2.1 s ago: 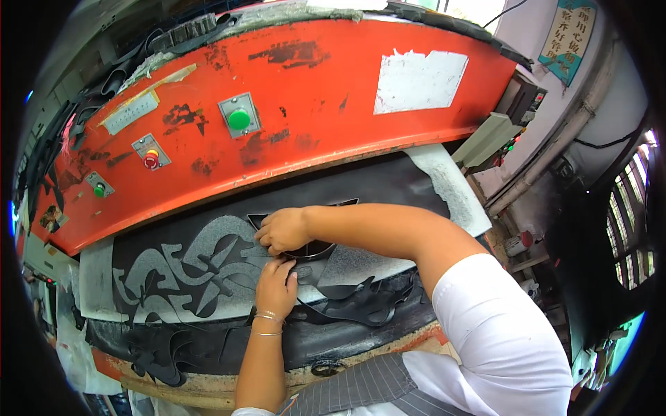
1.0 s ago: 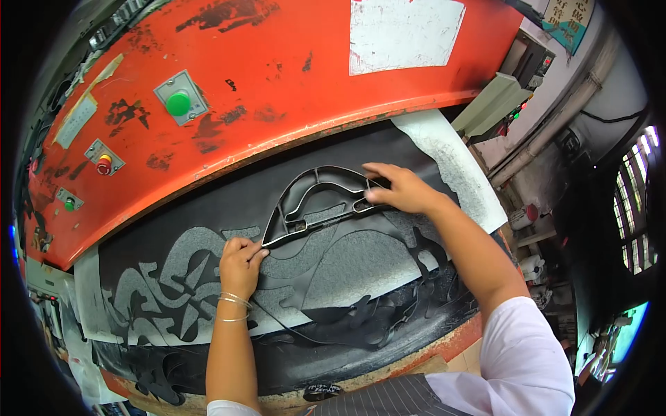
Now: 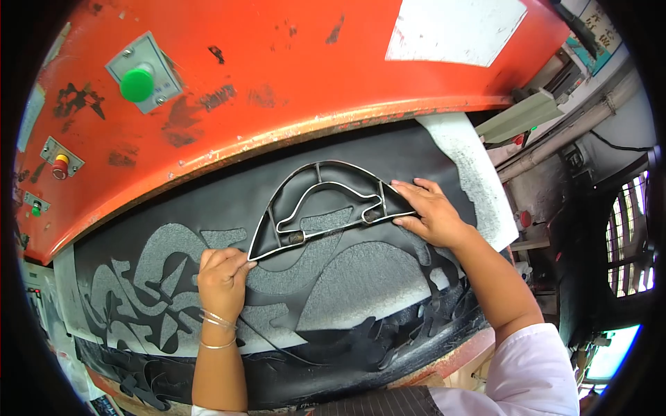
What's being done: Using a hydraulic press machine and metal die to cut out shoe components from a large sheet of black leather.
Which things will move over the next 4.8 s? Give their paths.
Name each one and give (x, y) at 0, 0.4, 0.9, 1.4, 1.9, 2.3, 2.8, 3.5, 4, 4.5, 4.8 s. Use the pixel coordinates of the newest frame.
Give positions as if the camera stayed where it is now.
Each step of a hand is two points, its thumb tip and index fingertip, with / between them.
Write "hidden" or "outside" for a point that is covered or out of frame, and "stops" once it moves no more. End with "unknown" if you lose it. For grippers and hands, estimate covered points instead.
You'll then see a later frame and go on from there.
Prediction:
large arched metal die: (325, 203) (333, 213) (333, 213) (333, 213) (333, 213) (300, 171) (360, 136) (398, 127) (414, 127) (420, 129) (412, 138)
left hand: (251, 263)/(248, 258) (217, 263)/(203, 243) (32, 213)/(32, 233) (243, 366)/(240, 359) (252, 383)/(248, 390) (208, 224)/(195, 200) (221, 218)/(214, 196) (310, 142)/(294, 122) (309, 133)/(301, 125) (311, 133)/(303, 125) (326, 137)/(312, 127)
right hand: (398, 224)/(395, 186) (416, 204)/(434, 160) (172, 124)/(199, 95) (353, 373)/(349, 349) (379, 373)/(364, 353) (317, 198)/(308, 133) (361, 182)/(382, 139) (426, 195)/(443, 148) (434, 193)/(445, 157) (438, 192)/(448, 161) (438, 197)/(451, 169)

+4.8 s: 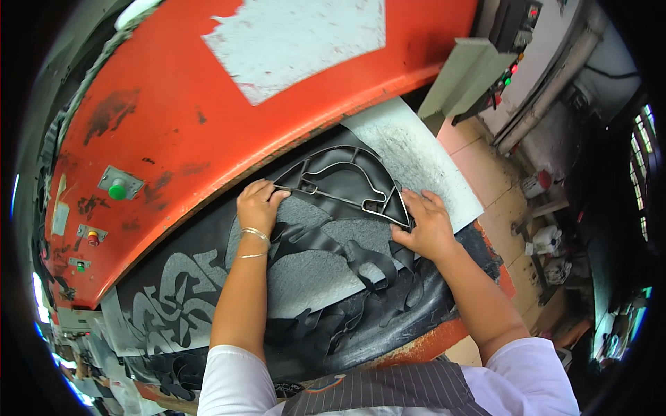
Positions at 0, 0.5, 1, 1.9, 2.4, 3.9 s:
large arched metal die: (343, 185) (349, 189) (349, 189) (349, 189) (310, 149) (375, 389)
left hand: (286, 192)/(273, 187) (145, 286)/(140, 281) (116, 306)/(106, 300) (253, 351)/(251, 353) (265, 185)/(251, 172) (364, 366)/(363, 351)
right hand: (395, 227)/(404, 196) (316, 272)/(320, 232) (164, 273)/(157, 246) (333, 332)/(336, 311) (329, 177)/(345, 141) (385, 394)/(373, 369)

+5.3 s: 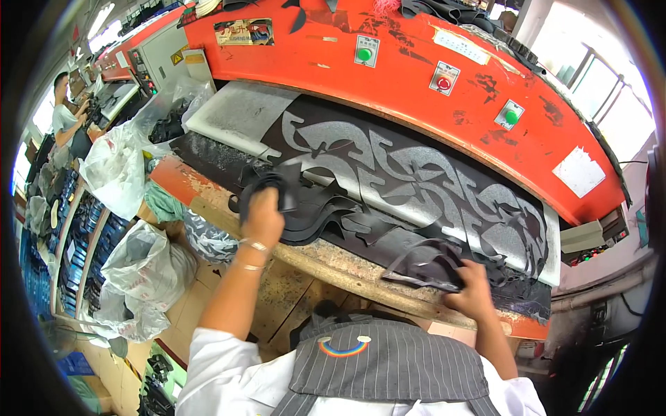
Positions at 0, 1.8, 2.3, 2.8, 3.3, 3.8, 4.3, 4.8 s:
large arched metal die: (425, 265) (407, 268) (407, 268) (402, 235) (397, 221) (387, 224) (404, 220) (404, 220)
small metal loop die: hidden hidden (454, 289) (457, 274) (534, 207) (533, 206) (544, 205) (544, 205)
left hand: (273, 204)/(273, 195) outside (290, 268)/(280, 257) (358, 252)/(354, 209) (349, 243)/(331, 206) (320, 241)/(303, 211) (360, 121)/(342, 106) (345, 79)/(328, 62)
right hand: (448, 294)/(456, 274) (430, 320)/(427, 307) (452, 298)/(460, 282) (453, 281)/(461, 270) (526, 213)/(532, 213) (521, 219)/(531, 206) (531, 217)/(547, 208) (508, 146)/(518, 144)

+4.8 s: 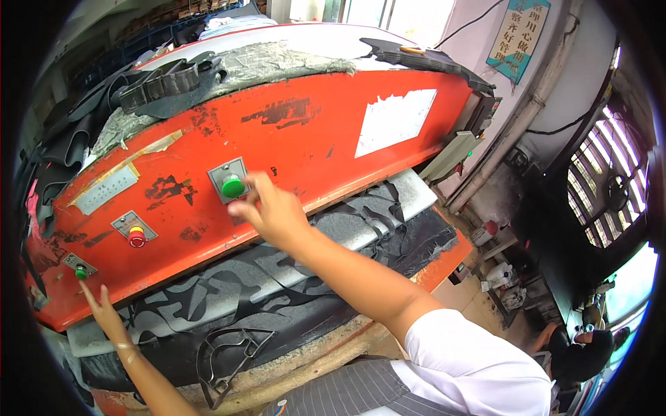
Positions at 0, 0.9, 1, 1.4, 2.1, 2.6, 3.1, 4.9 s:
small metal loop die: (356, 182) (356, 182) (356, 182) (359, 164) (347, 175) hidden hidden (425, 175)
left hand: (100, 288)/(84, 280) (299, 371)/(294, 373) (300, 373)/(293, 375) (298, 372)/(291, 373) (298, 379)/(291, 380) (117, 295)/(104, 289) (123, 308)/(114, 297) (382, 363)/(376, 367)
right hand: (234, 211)/(248, 188) (348, 265)/(348, 262) (348, 203)/(355, 196) (357, 171)/(356, 166) (348, 189)/(350, 170) (287, 196)/(294, 169) (237, 227)/(242, 202) (425, 157)/(416, 160)

